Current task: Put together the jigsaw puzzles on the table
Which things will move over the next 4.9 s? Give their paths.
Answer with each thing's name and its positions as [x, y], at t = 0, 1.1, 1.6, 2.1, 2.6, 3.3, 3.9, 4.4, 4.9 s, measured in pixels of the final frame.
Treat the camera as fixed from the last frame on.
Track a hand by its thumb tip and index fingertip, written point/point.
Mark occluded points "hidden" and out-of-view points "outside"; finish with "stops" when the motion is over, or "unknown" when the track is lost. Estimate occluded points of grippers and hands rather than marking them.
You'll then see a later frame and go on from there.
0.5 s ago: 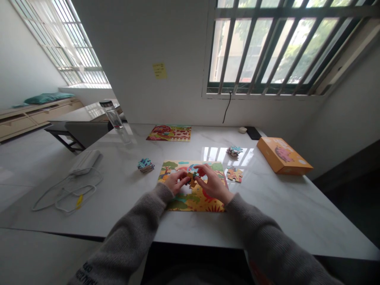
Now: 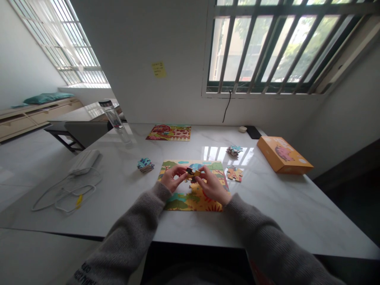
puzzle piece with cartoon figure: [192, 173] [189, 180] stops
orange puzzle piece: [234, 174] [234, 174] [234, 174] [234, 174] [234, 174] [234, 174] [232, 172] [232, 174] [203, 181]
left hand: [188, 174]/[188, 169] [179, 187]/[181, 179] [181, 193]/[181, 187] [184, 193]/[184, 186] [187, 194]/[188, 184] [186, 192]/[189, 189] [183, 186]/[184, 185] [182, 185]/[184, 184] [184, 180]/[185, 180]
right hand: [195, 178]/[197, 176] [199, 176]/[196, 169] [193, 190]/[188, 184] [191, 191]/[189, 186] [193, 188]/[191, 187] [195, 190]/[191, 189] [228, 173]/[224, 167] [231, 177]/[232, 172] [204, 176]/[206, 177]

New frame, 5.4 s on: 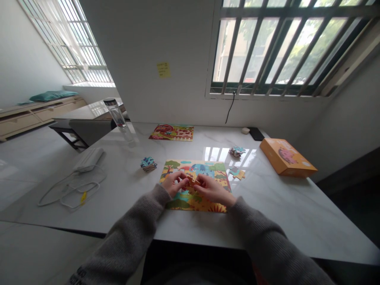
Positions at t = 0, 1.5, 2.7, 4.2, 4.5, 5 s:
orange puzzle piece: [191, 179] [192, 181] [189, 182] [175, 176] stops
left hand: [190, 179]/[188, 182] [191, 190]/[192, 170] [164, 179]/[167, 176] [169, 183]/[173, 174] [170, 183]/[174, 174] [170, 184]/[176, 176]
right hand: [193, 186]/[199, 187] [196, 179]/[203, 187] [195, 192]/[191, 186] [181, 179]/[179, 175] stops

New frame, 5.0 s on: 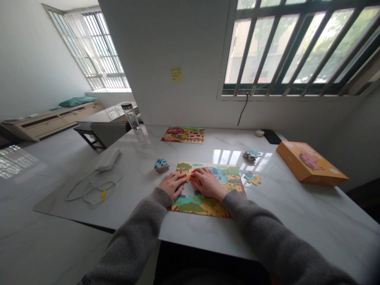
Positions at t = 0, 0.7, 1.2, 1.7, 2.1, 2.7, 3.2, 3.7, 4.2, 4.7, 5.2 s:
puzzle piece with gray hippo: [254, 179] [254, 179] [254, 179] [254, 179] [254, 179] [250, 177] [250, 174] [219, 180] [204, 184] [206, 184] [200, 189]
left hand: [182, 186]/[188, 179] [185, 181]/[188, 176] [184, 180]/[187, 177] [188, 182]/[192, 180] [185, 180]/[189, 180] [185, 181]/[188, 180] [185, 181]/[188, 180] [189, 180]/[192, 181] [200, 180]/[197, 180] [199, 182]/[199, 177] [199, 180]/[196, 179]
right hand: [193, 182]/[191, 178] [192, 181]/[191, 175] [192, 181]/[192, 177] [195, 180]/[194, 180] [225, 183]/[219, 177] [248, 181]/[248, 171] [248, 176]/[250, 170] [221, 177]/[224, 176] [208, 186]/[206, 178] [207, 193]/[209, 178] [209, 194]/[206, 185]

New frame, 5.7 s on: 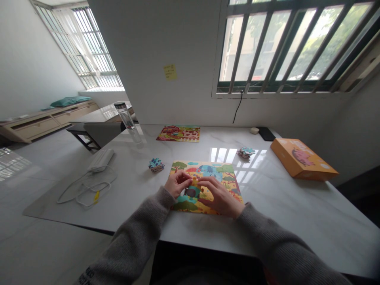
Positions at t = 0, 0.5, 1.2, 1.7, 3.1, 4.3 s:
puzzle piece with gray hippo: [192, 189] [197, 185] [186, 190] [182, 189] [195, 190] [195, 190]
left hand: [194, 181]/[191, 181] [193, 191]/[196, 177] [170, 183]/[176, 185] [177, 184]/[179, 183] [181, 190]/[182, 182] [195, 189]/[196, 185]
right hand: [200, 199]/[196, 185] [205, 192]/[201, 183] [193, 195]/[190, 188] [187, 194]/[184, 188] [221, 181]/[215, 176] [231, 186]/[225, 174]

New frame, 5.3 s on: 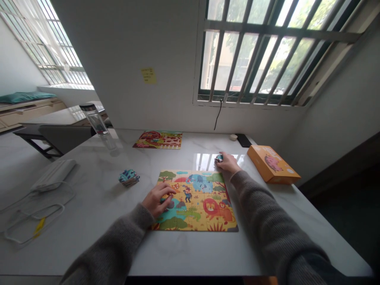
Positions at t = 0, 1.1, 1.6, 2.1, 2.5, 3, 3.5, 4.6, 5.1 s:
stack of blue-backed puzzle pieces: [219, 159] [210, 161] [211, 161] [210, 161] [210, 163] [199, 179] [198, 180] [196, 180] [160, 189]
left hand: [171, 195]/[175, 195] [214, 164]/[208, 159] unknown
right hand: [218, 163]/[220, 153] [210, 169]/[212, 154] [209, 168]/[211, 153] [210, 168]/[208, 152] [209, 173]/[208, 151] [203, 185]/[199, 175] [203, 186]/[199, 175] [201, 181]/[204, 180] [204, 184]/[202, 181]

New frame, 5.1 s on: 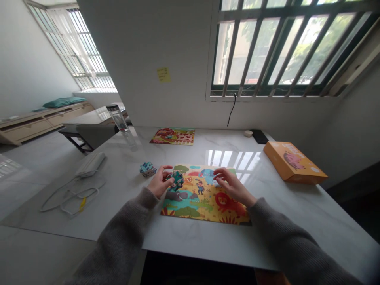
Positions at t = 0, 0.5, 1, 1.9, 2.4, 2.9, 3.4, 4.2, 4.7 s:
safari animal jigsaw puzzle: [202, 192] [202, 192] [202, 192] [205, 191] [212, 183] [213, 182] [215, 175] [221, 156] [217, 148]
stack of blue-backed puzzle pieces: [175, 180] [151, 186] stops
left hand: [175, 180]/[173, 169] [151, 183]/[152, 179] [157, 192]/[159, 175] [176, 219]/[185, 197] [191, 205]/[196, 192] [195, 223]/[199, 209] [203, 214]/[204, 197] [213, 181]/[211, 170] [211, 168]/[209, 160]
right hand: [216, 178]/[214, 175] [214, 182]/[211, 176] [214, 182]/[211, 176] [217, 219]/[211, 205] [225, 208]/[217, 200] [232, 226]/[222, 215] [230, 217]/[227, 202] [229, 182]/[229, 174] [223, 169]/[225, 162]

